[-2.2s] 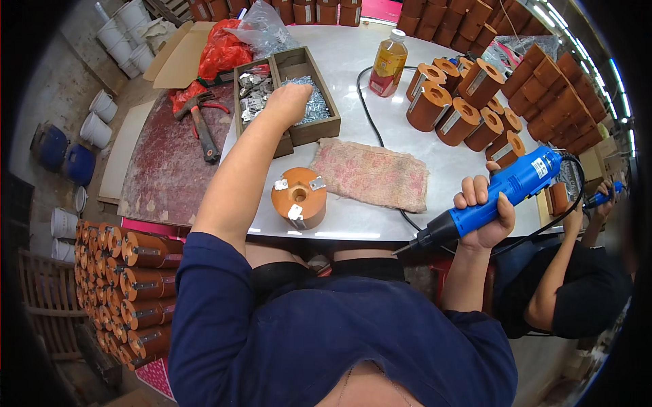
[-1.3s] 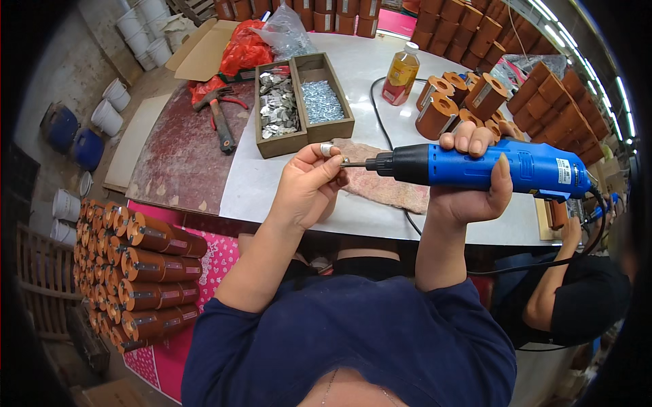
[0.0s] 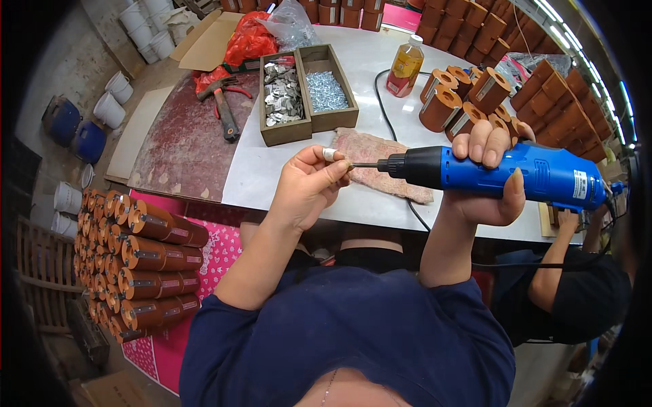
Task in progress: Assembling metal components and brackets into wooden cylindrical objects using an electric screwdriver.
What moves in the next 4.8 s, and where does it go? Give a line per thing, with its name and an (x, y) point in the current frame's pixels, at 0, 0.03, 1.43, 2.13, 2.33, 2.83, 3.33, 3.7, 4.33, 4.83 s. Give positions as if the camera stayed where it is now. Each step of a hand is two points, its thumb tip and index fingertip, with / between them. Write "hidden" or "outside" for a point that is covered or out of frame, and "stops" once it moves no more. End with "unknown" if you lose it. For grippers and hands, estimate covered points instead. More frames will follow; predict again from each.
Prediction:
blue electric screwdriver: (494, 173) (493, 172) (471, 123) (487, 113) (432, 77) (377, 76) (363, 73) (363, 71) (363, 66) (366, 66)
small silver screw: (349, 165) (349, 167) (335, 172) hidden hidden hidden hidden hidden hidden hidden
left hand: (339, 163)/(336, 157) (339, 164)/(336, 157) (330, 174)/(332, 155) (336, 175)/(336, 157) (336, 159)/(338, 141) (328, 160)/(330, 142) (329, 159)/(331, 144) (331, 162)/(327, 146) (337, 161)/(318, 130) (335, 161)/(321, 136)
right hand: (519, 185)/(525, 120) (520, 183)/(524, 117) (448, 126)/(451, 59) (411, 130)/(435, 66) (370, 98)/(387, 51) (329, 97)/(347, 48) (315, 96)/(333, 49) (318, 92)/(333, 47) (322, 86)/(339, 47) (325, 86)/(341, 52)

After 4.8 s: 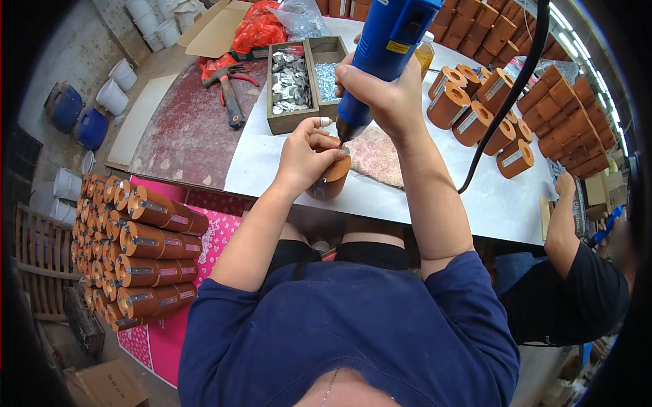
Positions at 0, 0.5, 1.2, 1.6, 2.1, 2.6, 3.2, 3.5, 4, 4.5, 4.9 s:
blue electric screwdriver: (381, 56) (366, 60) (373, 66) (472, 108) (500, 153) (423, 138) (398, 126) stops
small red-handled screwdriver: (291, 50) (291, 50) (291, 50) (291, 50) (291, 50) (291, 50) (291, 50) (295, 43) (303, 29) (403, 89) (362, 132)
left hand: (343, 151)/(329, 125) (344, 162)/(330, 128) (345, 163)/(336, 134) (351, 161)/(340, 141) (351, 148)/(338, 144) (344, 160)/(328, 123) (266, 67)/(258, 60) (291, 53)/(298, 48) (313, 40)/(307, 22) (335, 115)/(328, 85) (351, 167)/(340, 141)
right hand: (340, 72)/(356, 40) (326, 79)/(332, 66) (335, 97)/(342, 53) (458, 105)/(455, 59) (528, 154)/(523, 96) (413, 128)/(417, 131) (390, 175)/(392, 160) (417, 206)/(415, 191) (411, 151)/(413, 131) (402, 79)/(405, 74) (376, 90)/(367, 115)

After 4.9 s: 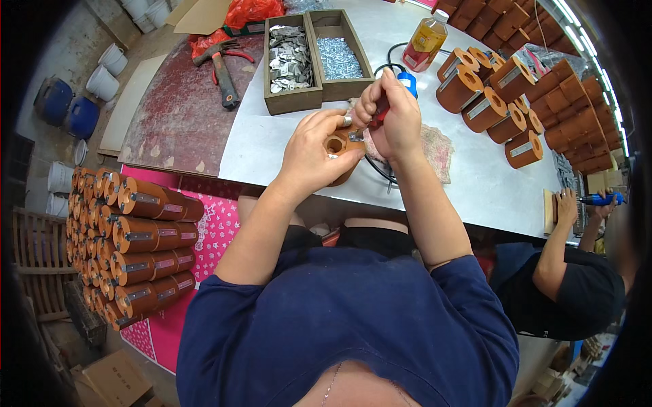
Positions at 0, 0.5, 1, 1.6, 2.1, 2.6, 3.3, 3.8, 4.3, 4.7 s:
wooden cylinder with metal brackets: (340, 156) (341, 154) (344, 144) (345, 144) (301, 177) (169, 331) (171, 302) (176, 310) stops
small red-handled screwdriver: (375, 116) (367, 117) hidden hidden hidden (429, 120) (454, 144) (329, 174) (305, 113) (274, 42)
left hand: (360, 152)/(348, 123) (360, 149)/(351, 126) (364, 161)/(348, 118) (362, 156)/(345, 112) (335, 175)/(318, 112) (176, 320)/(145, 321) (185, 290)/(166, 298) (290, 215)/(275, 198) (296, 116)/(289, 112) (268, 41)/(259, 41)
right hand: (392, 68)/(380, 97) (368, 75)/(364, 102) (341, 73)/(348, 80) (352, 79)/(351, 85) (509, 88)/(492, 89) (457, 74)/(440, 75) (483, 100)/(465, 97) (331, 159)/(335, 145) (365, 142)/(372, 122) (423, 146)/(427, 135)

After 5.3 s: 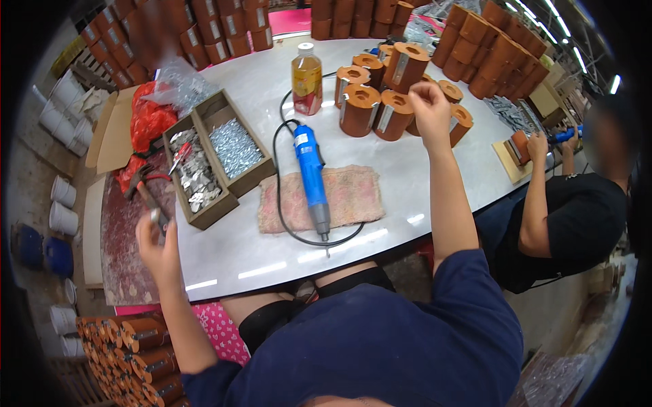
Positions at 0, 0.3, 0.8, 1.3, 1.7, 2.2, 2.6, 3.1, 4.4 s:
blue electric screwdriver: (312, 178) (312, 178) (312, 178) (312, 178) (319, 174) (441, 146) (505, 148) (517, 143) (538, 177)
wooden cylinder with metal strips: (405, 69) (397, 67) (291, 143) (242, 264) (259, 246) stops
pink stained cloth: (320, 198) (320, 198) (320, 198) (320, 198) (320, 198) (320, 198) (329, 187) (324, 195) (304, 192)
plastic bottle of yellow drink: (307, 80) (307, 80) (307, 80) (307, 80) (307, 80) (307, 80) (307, 80) (307, 80) (321, 69)
left hand: (169, 226)/(155, 215) (204, 290)/(189, 281) (235, 281)/(204, 264) (274, 273)/(217, 258) (286, 263)/(230, 238) (313, 221)/(300, 179) (332, 192)/(335, 178) (298, 140)/(288, 140) (334, 78)/(298, 57)
right hand: (413, 90)/(413, 88) (393, 56)/(411, 43) (289, 175)/(300, 106) (272, 223)/(279, 181) (317, 183)/(333, 156) (451, 187)/(420, 145) (506, 182)/(487, 143) (515, 173)/(498, 139) (533, 211)/(516, 197)

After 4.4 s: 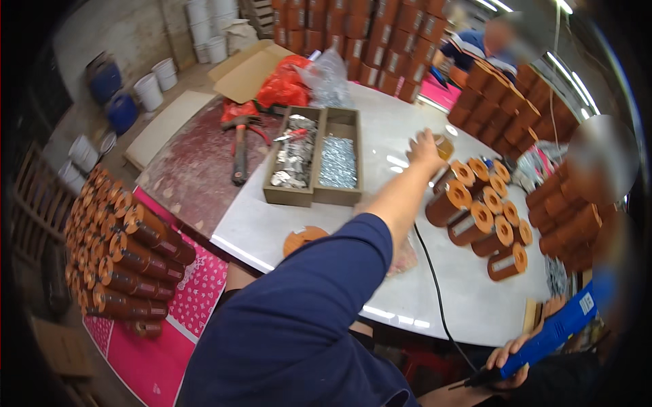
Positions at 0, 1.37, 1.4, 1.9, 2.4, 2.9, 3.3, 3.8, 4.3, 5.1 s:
blue electric screwdriver: (545, 339) (560, 323) (560, 328) (554, 294) (509, 284) (487, 317) (437, 362) (456, 312) (461, 315) (489, 343)
wooden cylinder with metal strips: (305, 244) (305, 244) (305, 244) (305, 244) (305, 244) (305, 244) (305, 244) (309, 253) (314, 263) (314, 263)
plastic bottle of yellow drink: (439, 151) (199, 128) (200, 130) (209, 128) stops
left hand: (444, 165)/(428, 129) (209, 125)/(190, 114) (211, 126)/(192, 116) (212, 100)/(193, 91) (427, 339)/(446, 291) (415, 321)/(430, 287) (384, 378)/(404, 341) (318, 282)/(298, 229) (285, 225)/(273, 200) (294, 171)/(294, 163)
right hand: (523, 364)/(519, 346) (546, 342)/(541, 323) (547, 343)/(543, 324) (507, 333)/(519, 292) (442, 313)/(454, 236) outside/(469, 402) (455, 377)/(472, 304) (496, 307)/(485, 273) (498, 309)/(488, 281) (516, 355)/(520, 314)

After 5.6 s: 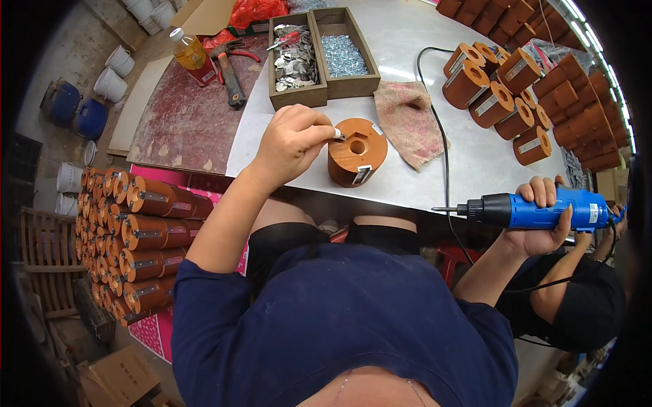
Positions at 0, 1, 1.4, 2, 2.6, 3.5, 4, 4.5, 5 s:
blue electric screwdriver: (535, 211) (533, 208) (534, 206) (539, 204) (556, 232) (559, 237) (561, 236) (569, 184) (559, 169)
small silver screw: hidden hidden hidden hidden hidden hidden hidden (317, 39) (325, 150)
left hand: (319, 138)/(331, 132) (331, 141)/(335, 130) (332, 139)/(336, 130) (335, 124)/(333, 102) (335, 70)/(341, 68) (335, 63)/(338, 62) (335, 53)/(343, 48) (324, 54)/(322, 40) (321, 148)/(320, 130)
right hand: (568, 214)/(561, 172) (566, 211)/(558, 166) (566, 208)/(559, 166) (567, 209)/(560, 167) (570, 236)/(572, 197) (575, 245)/(579, 208) (576, 243)/(579, 207) (588, 186)/(589, 153) (557, 170)/(558, 112)

